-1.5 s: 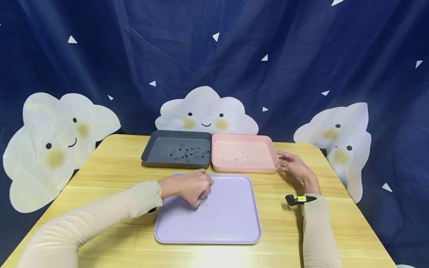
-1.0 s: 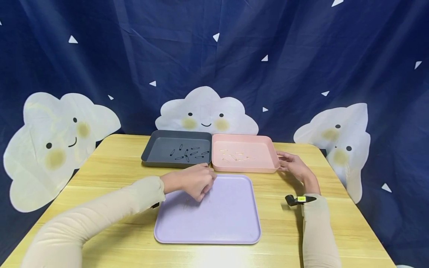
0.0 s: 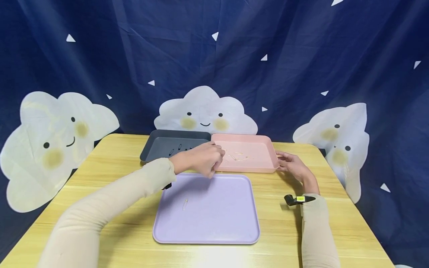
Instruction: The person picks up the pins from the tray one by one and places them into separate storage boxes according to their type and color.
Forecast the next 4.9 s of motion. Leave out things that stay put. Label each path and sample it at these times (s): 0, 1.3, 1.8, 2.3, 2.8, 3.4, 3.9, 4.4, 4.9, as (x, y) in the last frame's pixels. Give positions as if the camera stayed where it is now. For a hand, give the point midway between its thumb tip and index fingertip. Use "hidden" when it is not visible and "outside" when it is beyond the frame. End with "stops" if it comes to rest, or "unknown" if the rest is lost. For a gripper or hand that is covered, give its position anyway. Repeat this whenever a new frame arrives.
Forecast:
gold safety pin: (214, 173) (232, 143) hidden hidden hidden hidden hidden (229, 148) (229, 148)
left hand: (210, 171) (227, 140) (230, 138) (232, 141) (230, 143) (233, 141) (233, 137) (221, 138) (199, 144)

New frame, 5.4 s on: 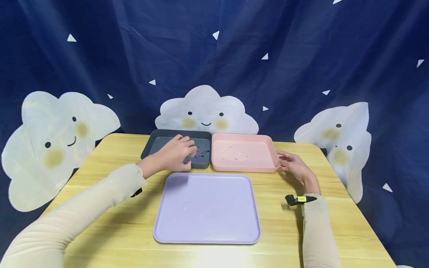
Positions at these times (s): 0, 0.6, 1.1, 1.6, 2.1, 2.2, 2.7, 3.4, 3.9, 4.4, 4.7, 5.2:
gold safety pin: (186, 204) (186, 204) (186, 204) (186, 203) (190, 202) (191, 202) (193, 202) (193, 202) (195, 202) (198, 200) (201, 196) (210, 182)
left hand: (189, 160) (191, 190) (184, 203) (185, 204) (188, 202) (189, 201) (189, 201) (190, 201) (192, 201) (195, 197) (198, 194) (207, 180)

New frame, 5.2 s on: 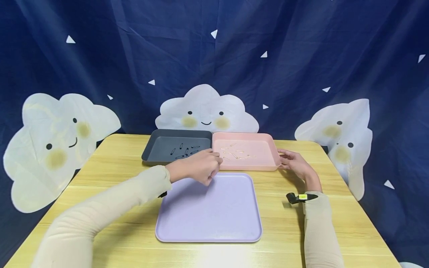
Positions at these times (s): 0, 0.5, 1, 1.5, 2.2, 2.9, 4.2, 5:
gold safety pin: (210, 181) (221, 162) (234, 148) (243, 140) (248, 141) (249, 145) hidden hidden
left hand: (207, 179) (217, 162) (230, 147) (239, 137) (244, 138) (245, 142) (250, 143) (249, 142)

